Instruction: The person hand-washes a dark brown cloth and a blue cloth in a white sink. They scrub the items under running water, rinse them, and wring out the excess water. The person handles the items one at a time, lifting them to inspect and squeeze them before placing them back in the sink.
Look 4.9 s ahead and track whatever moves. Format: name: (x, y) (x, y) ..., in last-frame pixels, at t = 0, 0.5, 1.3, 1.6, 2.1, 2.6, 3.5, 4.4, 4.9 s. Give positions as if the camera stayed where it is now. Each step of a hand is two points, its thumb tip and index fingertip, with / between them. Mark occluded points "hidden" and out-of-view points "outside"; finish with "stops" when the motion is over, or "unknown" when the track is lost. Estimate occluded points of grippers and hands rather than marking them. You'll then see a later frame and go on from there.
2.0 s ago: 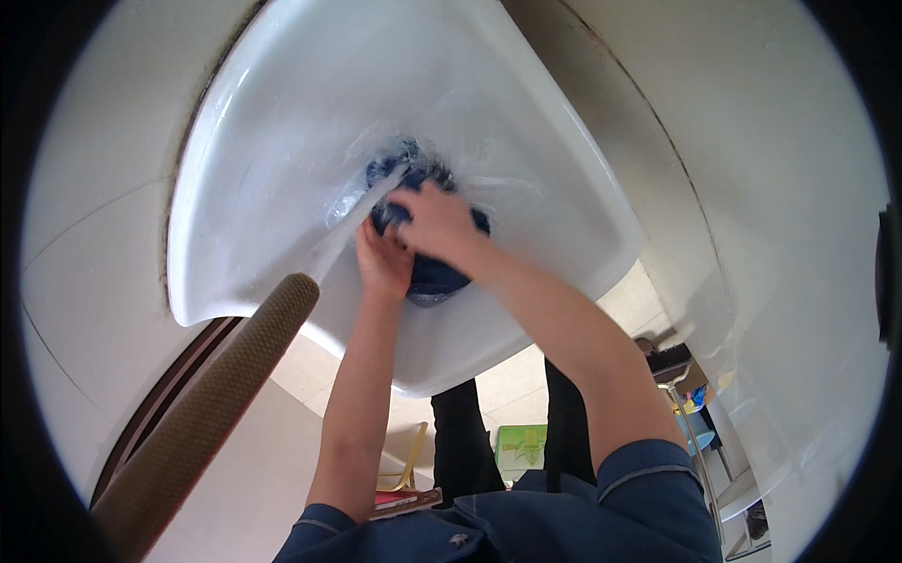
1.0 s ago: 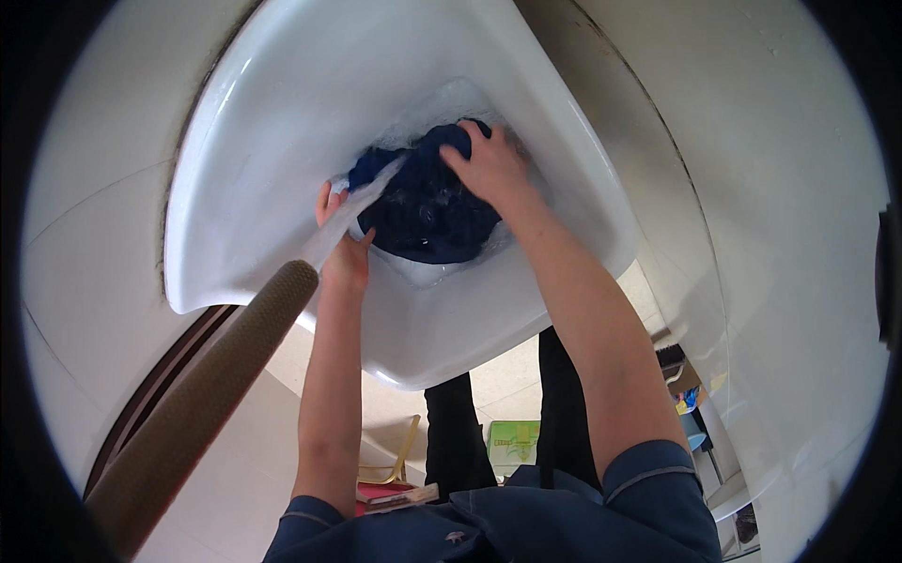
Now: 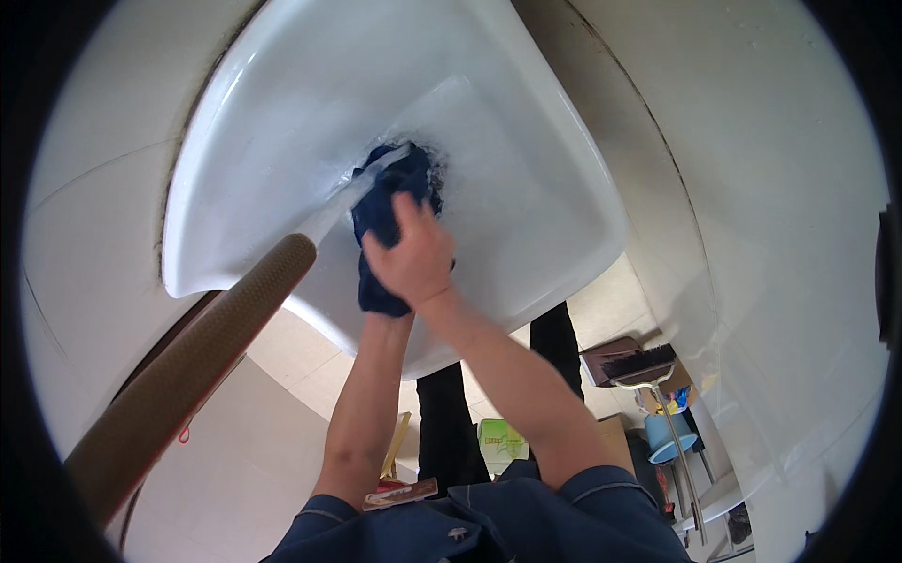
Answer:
dark blue cloth: (390, 211) (435, 177) (405, 232) (409, 215) (419, 204) (404, 211) (426, 196) (411, 202) (424, 199)
left hand: (383, 224)/(402, 200) (329, 221)/(347, 211) (399, 227)/(383, 204) (353, 225)/(372, 209) (345, 227)/(336, 223) (331, 218)/(362, 193) (335, 210)/(351, 199) (338, 209)/(372, 191) (400, 234)/(353, 203)
right hand: (378, 228)/(398, 198) (502, 233)/(520, 196) (362, 352)/(349, 325) (341, 277)/(358, 256) (438, 192)/(444, 143) (373, 283)/(366, 255) (433, 151)/(450, 117) (356, 263)/(358, 239) (455, 198)/(449, 167)

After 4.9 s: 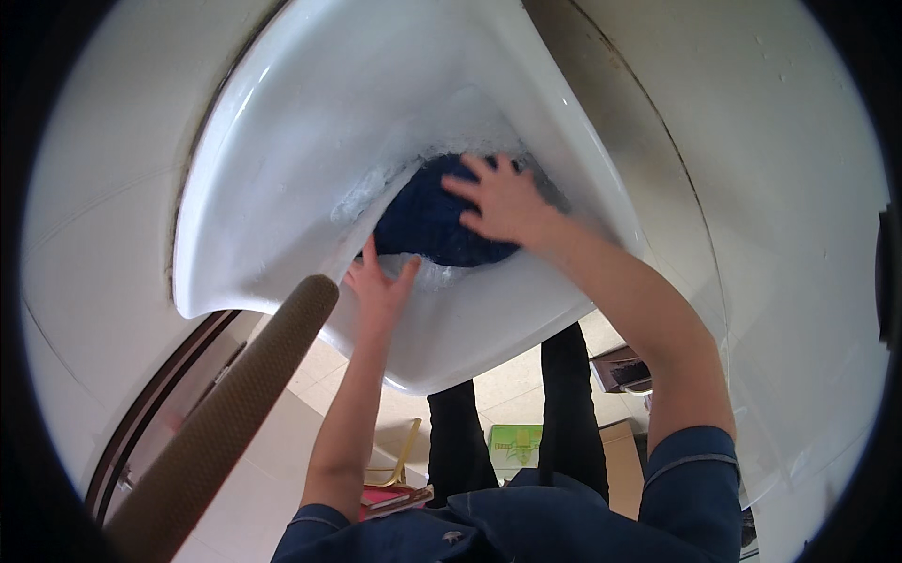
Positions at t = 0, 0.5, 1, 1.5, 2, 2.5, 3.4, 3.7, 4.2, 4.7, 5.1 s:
dark blue cloth: (434, 218) (423, 241) (433, 230) (447, 238) (425, 266) (454, 276) (429, 233) (424, 231) (429, 224) (438, 224) (447, 230)
left hand: (411, 253)/(363, 224) (394, 216)/(383, 189) (461, 283)/(426, 232) (446, 226)/(416, 192) (436, 355)/(401, 322) (431, 387)/(425, 370) (371, 223)/(391, 205) (380, 242)/(406, 224) (416, 253)/(370, 221) (410, 191)/(393, 169) (472, 285)/(442, 230)
right hand: (465, 217)/(458, 185) (412, 205)/(416, 186) (479, 270)/(469, 257) (431, 186)/(436, 174) (479, 215)/(481, 219) (446, 223)/(446, 174) (389, 320)/(359, 287) (367, 294)/(383, 273) (456, 233)/(447, 199) (427, 181)/(416, 152) (485, 267)/(474, 248)

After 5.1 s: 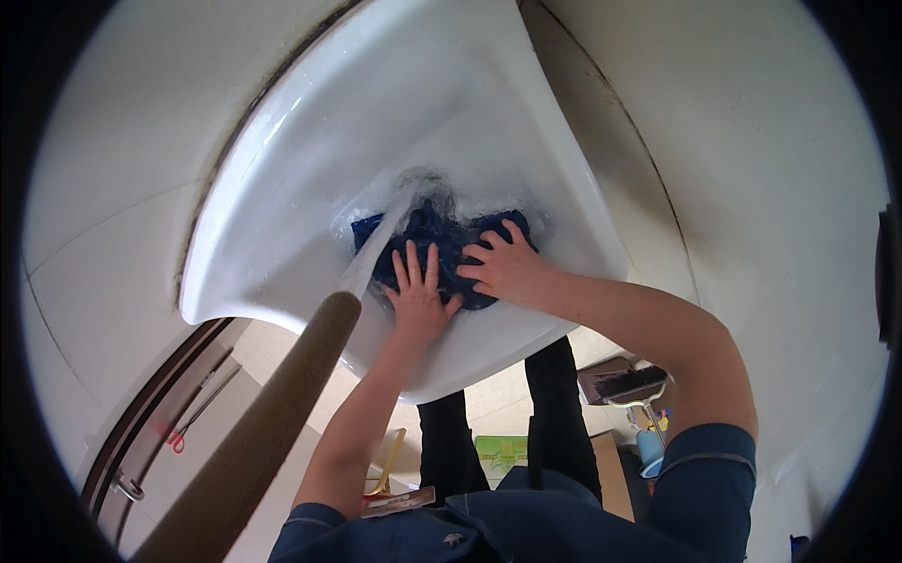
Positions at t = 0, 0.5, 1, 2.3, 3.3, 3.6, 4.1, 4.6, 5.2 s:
dark blue cloth: (437, 246) (440, 239) (433, 231) (431, 220) (416, 376) (377, 308) (413, 317) (386, 394) (374, 325)
left hand: (459, 300)/(432, 246) (425, 221)/(413, 189) (358, 300)/(313, 259) unknown
right hand: (473, 284)/(462, 265) (426, 186)/(428, 164) (464, 260)/(469, 211) (466, 276)/(468, 205) (514, 317)/(498, 259) (411, 263)/(426, 251) (518, 356)/(488, 249) (450, 309)/(442, 276) (390, 304)/(397, 299)

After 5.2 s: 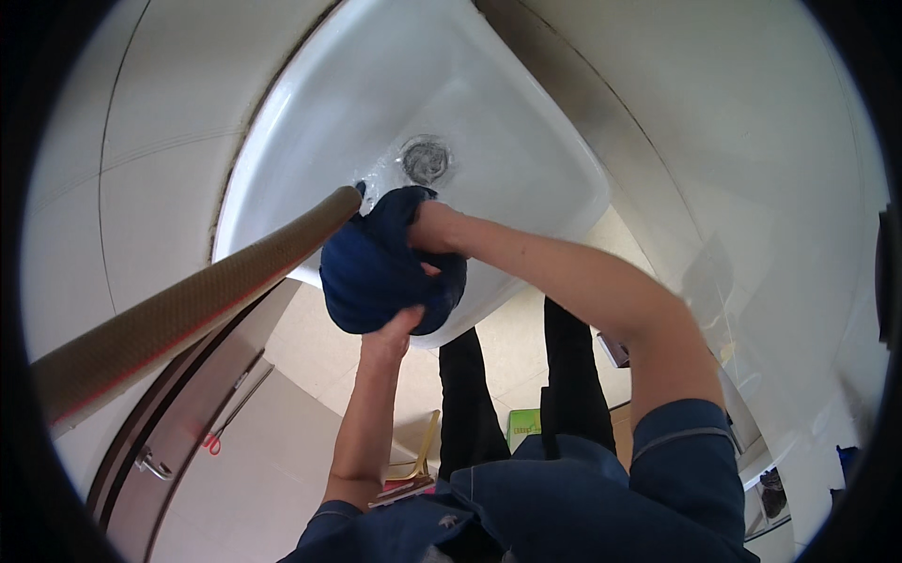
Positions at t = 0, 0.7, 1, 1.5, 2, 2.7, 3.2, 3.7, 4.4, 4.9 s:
dark blue cloth: (381, 267) (387, 305) (371, 356) (335, 376) (456, 268) (413, 291) (428, 275) (441, 267) (414, 268) (344, 379)
left hand: (414, 315)/(413, 262) (292, 323)/(327, 263) (276, 391)/(278, 288) (430, 393)/(390, 318) (473, 326)/(473, 279) (360, 316)/(442, 300) (451, 312)/(430, 282) (447, 299)/(424, 275) (338, 300)/(369, 253) (294, 364)/(338, 290)
right hand: (394, 249)/(401, 248) (439, 315)/(420, 245) (436, 356)/(430, 302) (377, 253)/(391, 266) (416, 280)/(412, 256) (498, 174)/(429, 154) (408, 235)/(423, 215) (448, 216)/(410, 224) (397, 360)/(398, 342) (415, 517)/(398, 506)

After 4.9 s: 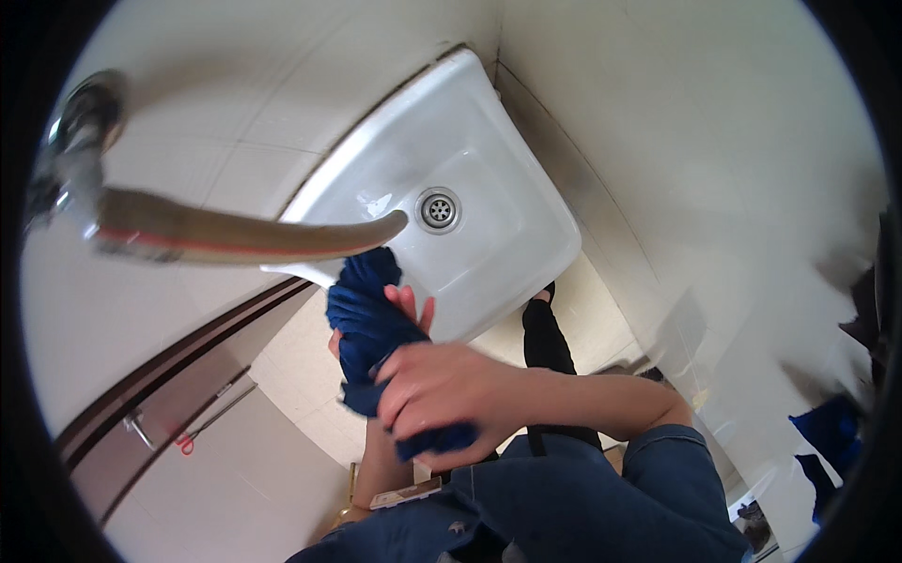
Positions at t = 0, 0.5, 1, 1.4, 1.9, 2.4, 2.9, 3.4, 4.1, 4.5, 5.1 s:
dark blue cloth: (381, 338) (365, 450) (510, 378) (545, 450) (554, 421) (455, 427) (422, 447) (375, 452) (419, 390) (441, 376) (465, 362)
left hand: (332, 333)/(378, 282) (415, 375)/(398, 337) (466, 393)/(456, 373) (512, 444)/(502, 443) (508, 443)/(510, 436) (479, 419)/(530, 406) (327, 355)/(365, 337) (279, 433)/(272, 457) (539, 519)/(513, 528) (563, 474)/(554, 467) (537, 409)/(534, 402)
right hand: (422, 449)/(413, 430) (384, 243)/(383, 270) (380, 262)/(391, 263) (468, 277)/(409, 306) (554, 242)/(516, 221) outside (468, 558)/(368, 527) (455, 322)/(470, 324) (360, 280)/(375, 285) (359, 316)/(384, 304) (385, 325)/(381, 304)

